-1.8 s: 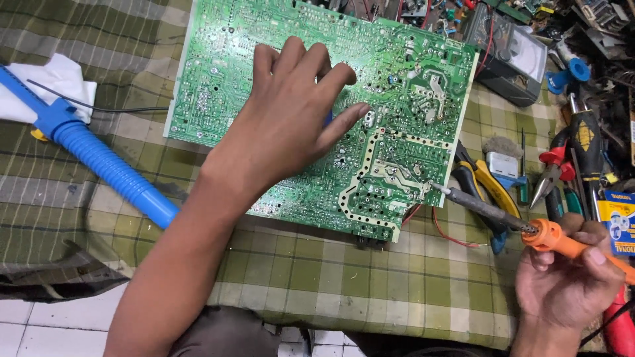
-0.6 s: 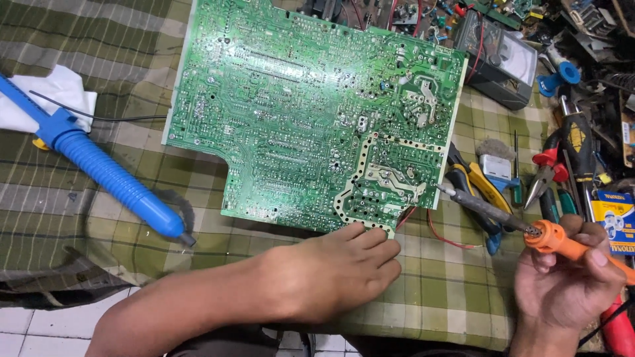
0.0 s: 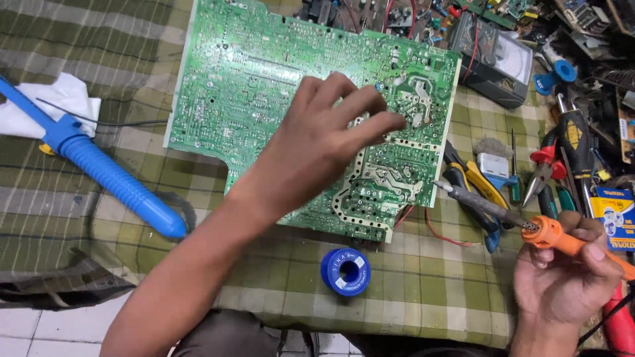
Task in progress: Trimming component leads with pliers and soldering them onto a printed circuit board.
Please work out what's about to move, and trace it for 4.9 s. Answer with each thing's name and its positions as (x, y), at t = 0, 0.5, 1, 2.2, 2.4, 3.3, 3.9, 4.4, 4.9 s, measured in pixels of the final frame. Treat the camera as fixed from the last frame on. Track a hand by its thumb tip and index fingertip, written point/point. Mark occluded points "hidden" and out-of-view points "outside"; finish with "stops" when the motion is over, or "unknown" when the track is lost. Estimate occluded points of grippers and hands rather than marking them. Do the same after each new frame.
orange soldering iron: (541, 232) (531, 231) (517, 231) (519, 233) (518, 232) (521, 234) (525, 234) (520, 235) (519, 235)
left hand: (370, 130)/(393, 125) (385, 183)/(384, 172) (387, 184)/(381, 175) (391, 181)/(385, 172) (391, 182)/(383, 173) (392, 179)/(383, 170) (391, 183)/(386, 173) stops
right hand: (591, 252)/(579, 241) (575, 247)/(571, 237) (563, 246)/(556, 236) (566, 246)/(559, 237) (563, 246)/(557, 239) (565, 248)/(559, 240) (571, 249)/(562, 241) (565, 249)/(558, 241) (564, 249)/(558, 242)

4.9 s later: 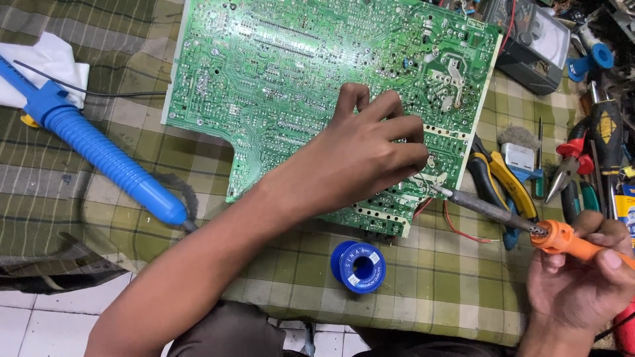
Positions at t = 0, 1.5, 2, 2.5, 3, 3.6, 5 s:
orange soldering iron: (550, 236) (551, 236) (555, 226) (574, 220) (574, 221) (529, 210) (506, 225)
left hand: (417, 177)/(410, 167) (417, 174)/(409, 162) (415, 172)/(418, 157) (412, 161)/(414, 153) (416, 132)/(414, 113) (412, 123)/(405, 111) (415, 126)/(411, 110)
right hand: (602, 256)/(593, 247) (606, 256)/(595, 247) (608, 250)/(605, 245) (624, 250)/(624, 244) (624, 251)/(620, 245) (568, 234)/(577, 227) (532, 253)/(550, 253)

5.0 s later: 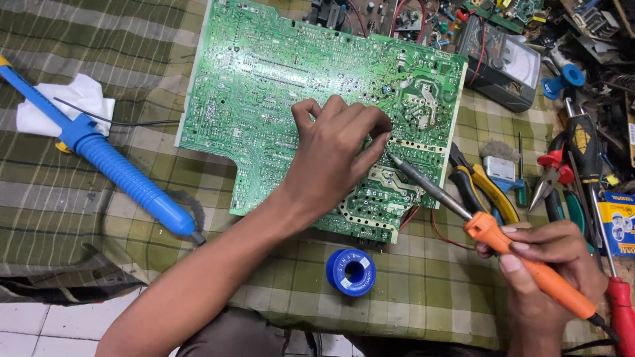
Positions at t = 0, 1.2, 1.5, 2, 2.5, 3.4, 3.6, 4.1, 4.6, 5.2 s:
orange soldering iron: (482, 228) (474, 240) (481, 228) (484, 226) (489, 216) (558, 204) outside outside outside outside
tiny electronic component with wire leads: hidden hidden hidden hidden hidden (382, 117) (384, 117) (387, 117) (387, 120) (416, 152)
left hand: (391, 142)/(386, 128) (392, 143)/(387, 128) (392, 144)/(389, 129) (394, 147)/(391, 132) (395, 147)/(390, 133) (383, 121)/(379, 119) (382, 119)/(378, 117) (386, 123)/(378, 119) (387, 125)/(383, 122) (417, 153)/(413, 148)
right hand: (506, 252)/(523, 252) (491, 267)/(507, 269) (507, 252)/(521, 253) (514, 251)/(528, 253) (522, 235)/(530, 236) (598, 246)/(612, 236) outside outside outside (406, 205)/(425, 162)

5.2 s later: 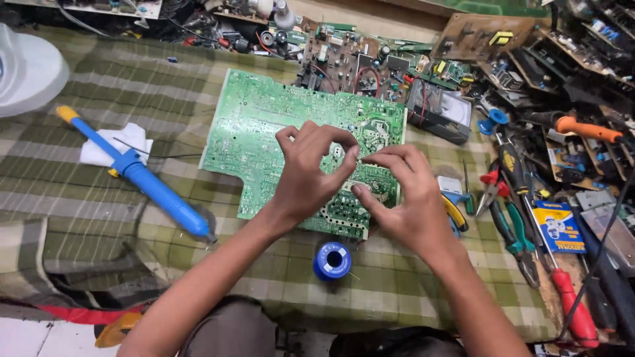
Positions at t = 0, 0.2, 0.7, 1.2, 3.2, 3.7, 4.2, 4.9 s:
tiny electronic component with wire leads: (358, 151) (342, 163) (200, 276) (291, 219) (310, 224) (303, 235) (295, 233) (356, 179)
left hand: (359, 151)/(356, 148) (343, 169)/(338, 166) (200, 279)/(194, 272) (290, 224)/(288, 220) (308, 226)/(304, 226) (297, 236)/(294, 232) (290, 237)/(283, 234) (387, 154)/(382, 145)
right hand: (359, 188)/(368, 160) (392, 193)/(399, 172) (405, 194)/(408, 188) (424, 185)/(424, 181) outside unknown

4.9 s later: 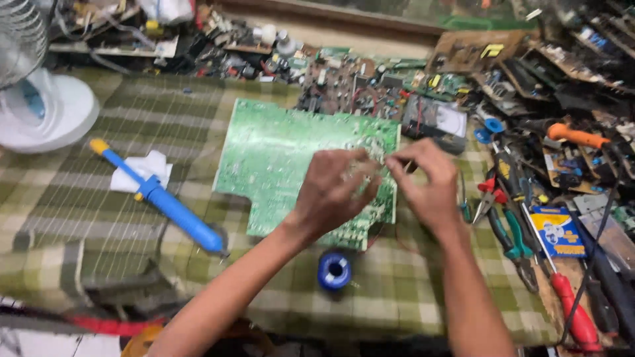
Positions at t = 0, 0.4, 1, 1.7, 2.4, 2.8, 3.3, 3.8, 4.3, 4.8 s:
yellow and black cutting pliers: (426, 203) (426, 203) (426, 203) (426, 203) (426, 203) (426, 203) (426, 203) (422, 200) (430, 164) (393, 179)
tiny electronic component with wire leads: (356, 197) (388, 166) (379, 170) (378, 170) (378, 165) (378, 173) (376, 166) (372, 164) (363, 152) (360, 147)
left hand: (380, 174)/(375, 167) (374, 161)/(374, 172) (368, 158)/(369, 170) (371, 161)/(368, 171) (367, 160)/(368, 169) (367, 164)/(372, 174) (366, 169)/(369, 167) (368, 170)/(368, 166) (361, 156)/(361, 155) (356, 150)/(358, 148)
right hand: (387, 160)/(392, 158) (386, 172)/(386, 168) (383, 173)/(382, 173) (382, 178)/(385, 169) (391, 172)/(386, 166) (384, 172)/(382, 172) (420, 167)/(427, 170) (417, 214)/(428, 197) (435, 172)/(432, 167) (387, 191)/(400, 187)

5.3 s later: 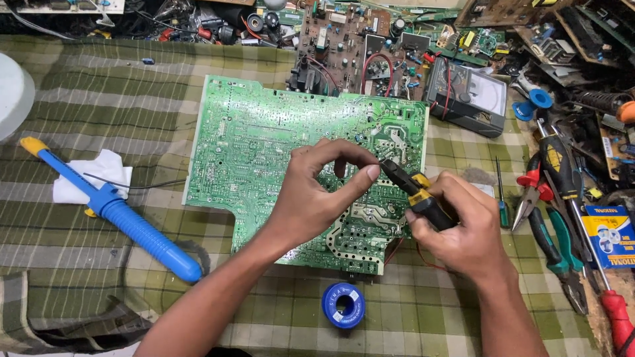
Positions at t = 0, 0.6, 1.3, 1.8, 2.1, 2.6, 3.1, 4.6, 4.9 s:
yellow and black cutting pliers: (422, 194) (438, 205) (484, 176) (497, 173) (487, 164) (441, 183) (461, 189) (446, 199) (425, 196)
tiny electronic component with wire leads: (380, 166) (389, 181) (388, 178) (390, 181) (391, 182) (398, 178) (386, 181) (395, 187) (388, 172)
left hand: (374, 172)/(375, 165) (386, 192)/(384, 179) (382, 186)/(389, 171) (383, 187)/(389, 180) (386, 189)/(390, 178) (381, 191)/(391, 185) (386, 192)/(381, 177) (389, 197)/(392, 183) (381, 178)/(386, 171)
right hand: (412, 211)/(430, 203) (422, 211)/(429, 185) (471, 169)/(500, 184) (469, 166)/(499, 201) (465, 166)/(485, 185) (441, 202)/(445, 193) (441, 197)/(461, 196) (437, 203)/(467, 195) (415, 200)/(437, 216)

